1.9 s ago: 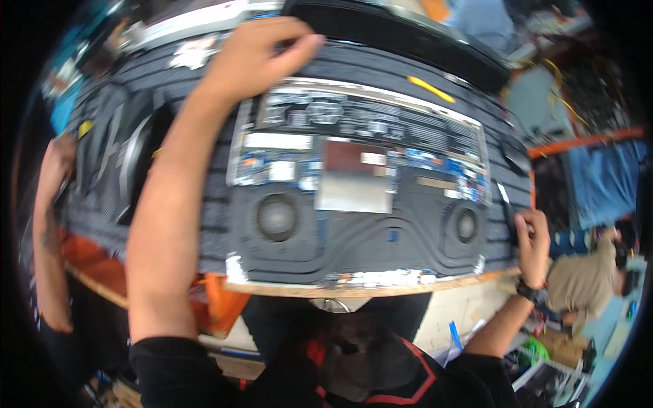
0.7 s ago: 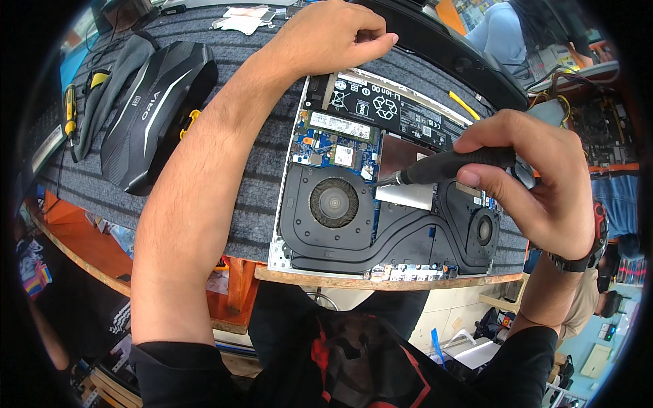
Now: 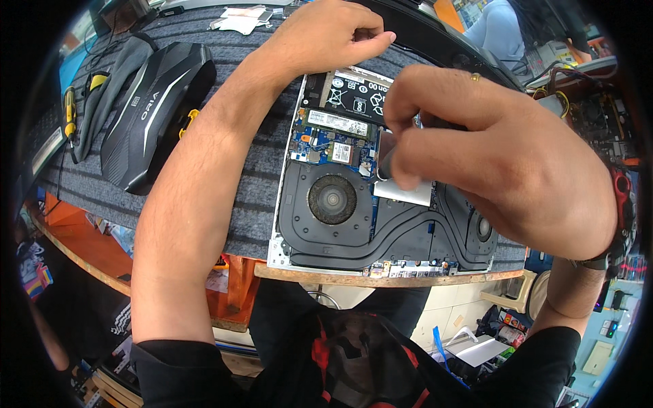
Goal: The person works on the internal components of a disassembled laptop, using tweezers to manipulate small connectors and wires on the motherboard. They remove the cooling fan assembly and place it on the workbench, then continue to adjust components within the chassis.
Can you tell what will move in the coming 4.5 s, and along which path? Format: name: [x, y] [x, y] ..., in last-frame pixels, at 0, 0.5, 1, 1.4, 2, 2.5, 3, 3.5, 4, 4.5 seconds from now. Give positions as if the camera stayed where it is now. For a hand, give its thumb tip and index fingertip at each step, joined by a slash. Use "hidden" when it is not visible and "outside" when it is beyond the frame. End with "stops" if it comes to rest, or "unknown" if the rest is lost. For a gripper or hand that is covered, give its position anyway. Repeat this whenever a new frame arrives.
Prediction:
black-handled screwdriver: [398, 158] [404, 169] [406, 170] [408, 167] [464, 123] [482, 60] [541, 134] [535, 131] [538, 136] [534, 138]
left hand: [391, 37]/[371, 34] [392, 37]/[370, 34] [391, 37]/[371, 34] [391, 38]/[372, 33] [394, 41]/[384, 53] [393, 64]/[393, 64] outside [279, 16]/[278, 10] outside outside
right hand: [415, 162]/[419, 144] [405, 186]/[400, 146] [426, 187]/[398, 155] [429, 178]/[410, 152] [491, 143]/[479, 116] [499, 74]/[497, 53] [548, 146]/[550, 136] [540, 145]/[543, 136] [544, 148]/[547, 139] [539, 144]/[544, 134]

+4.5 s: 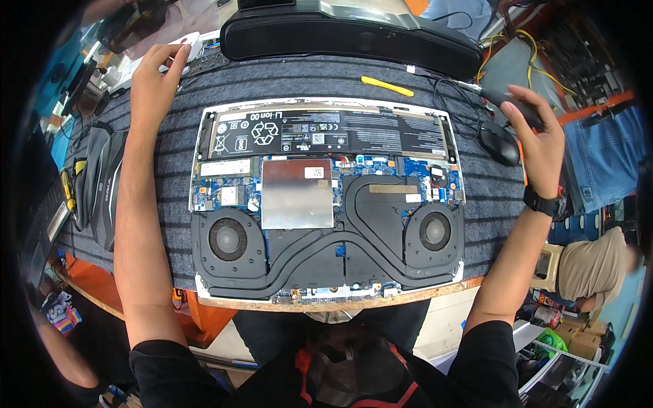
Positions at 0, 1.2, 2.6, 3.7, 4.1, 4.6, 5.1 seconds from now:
black-handled screwdriver: [500, 99] [500, 112] [487, 115] [489, 113] [499, 118] [505, 117] [496, 118]
right hand: [508, 105]/[512, 89] [533, 95]/[529, 62] [524, 96]/[525, 65] [522, 99]/[519, 64] [524, 97]/[526, 66] [526, 98]/[523, 69] [520, 98]/[516, 68]

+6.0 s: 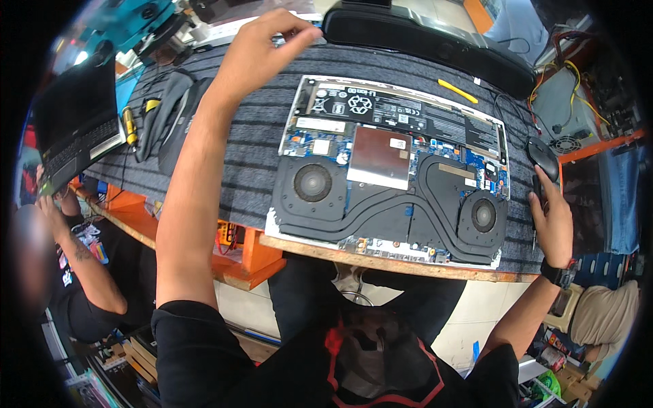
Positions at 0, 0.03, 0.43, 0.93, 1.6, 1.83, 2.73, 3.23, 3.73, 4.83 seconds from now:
black-handled screwdriver: [539, 199] [539, 201] [532, 215] stops
left hand: [310, 41]/[305, 34] [314, 50]/[309, 41] [290, 217]/[302, 153] [293, 237]/[312, 166] [285, 234]/[303, 167] [284, 233]/[297, 170] [286, 232]/[291, 172] [282, 232]/[289, 172] [287, 235]/[279, 160] [257, 152]/[258, 129]
right hand: [532, 195]/[536, 165] [533, 197]/[538, 168] [544, 213]/[552, 193] [554, 218]/[555, 202] [551, 218]/[554, 203] [551, 218]/[553, 203] [469, 272]/[491, 201] [473, 265]/[491, 196] [512, 194]/[514, 189] [491, 189]/[495, 184]

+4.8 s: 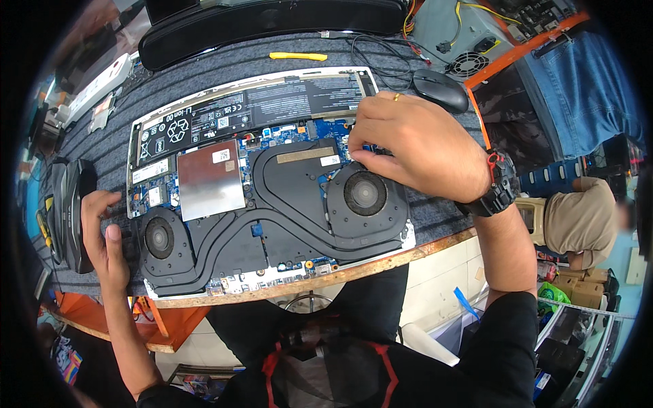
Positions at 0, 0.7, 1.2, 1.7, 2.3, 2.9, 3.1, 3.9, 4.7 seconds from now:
left hand: [113, 226]/[113, 199] [119, 229]/[123, 194] [119, 230]/[124, 195] [121, 231]/[125, 194] [121, 233]/[125, 195] [120, 234]/[125, 196] [120, 236]/[124, 195] [123, 232]/[125, 192] [100, 219]/[90, 216]
right hand: [366, 153]/[369, 145] [366, 152]/[371, 142] [366, 152]/[370, 142] [367, 150]/[371, 142] [367, 148]/[373, 142] [365, 146]/[370, 140] [364, 147]/[370, 140] [435, 77]/[435, 67] [499, 144]/[490, 161]

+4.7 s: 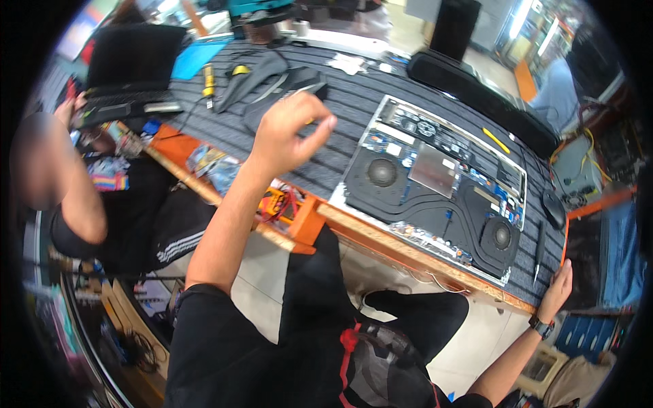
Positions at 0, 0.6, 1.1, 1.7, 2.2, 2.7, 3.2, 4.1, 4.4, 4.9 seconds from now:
black and yellow ORIA bit case: [284, 94] [287, 109] stops
left hand: [330, 125]/[322, 115] [264, 80]/[277, 87] [255, 68]/[275, 82] stops
right hand: [568, 261]/[557, 272] [489, 214]/[489, 216] [293, 118]/[295, 112] [280, 128]/[289, 121] [294, 111]/[297, 107] [331, 95]/[330, 93] [305, 106]/[291, 104] [278, 122]/[284, 118] [286, 126]/[286, 123] [281, 132]/[294, 117]

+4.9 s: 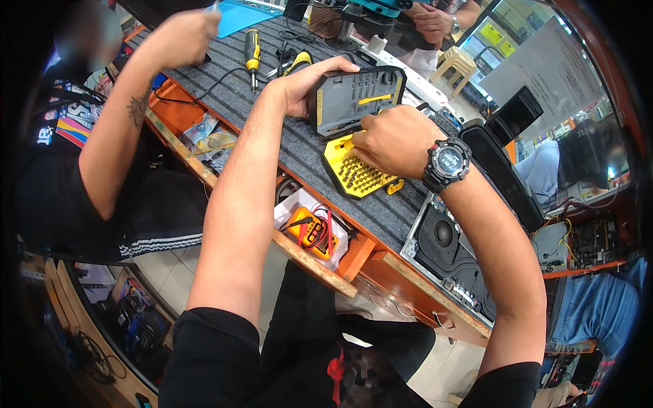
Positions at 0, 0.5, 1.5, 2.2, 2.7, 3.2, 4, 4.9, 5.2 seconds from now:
black and yellow ORIA bit case: [358, 132] [360, 131] [370, 140] [411, 168] [408, 160] [408, 160] [408, 160] [408, 160] hidden
black tweezers: hidden hidden [426, 145] [550, 298] [525, 235] [529, 237] [529, 274] [521, 283] [518, 282]
left hand: [356, 68]/[357, 91] [355, 66]/[358, 91] [384, 100]/[367, 107] [407, 179]/[433, 144] [454, 178]/[453, 175] [453, 184]/[447, 182] [445, 174]/[436, 176] [436, 165]/[426, 169] [437, 168]/[426, 171]
right hand: [358, 155]/[375, 144] [372, 144]/[383, 129] [442, 171]/[433, 149] [546, 298]/[547, 277] [515, 233]/[507, 223] [532, 236]/[525, 226] [524, 276]/[528, 264] [505, 282]/[508, 274] [504, 282]/[506, 273]

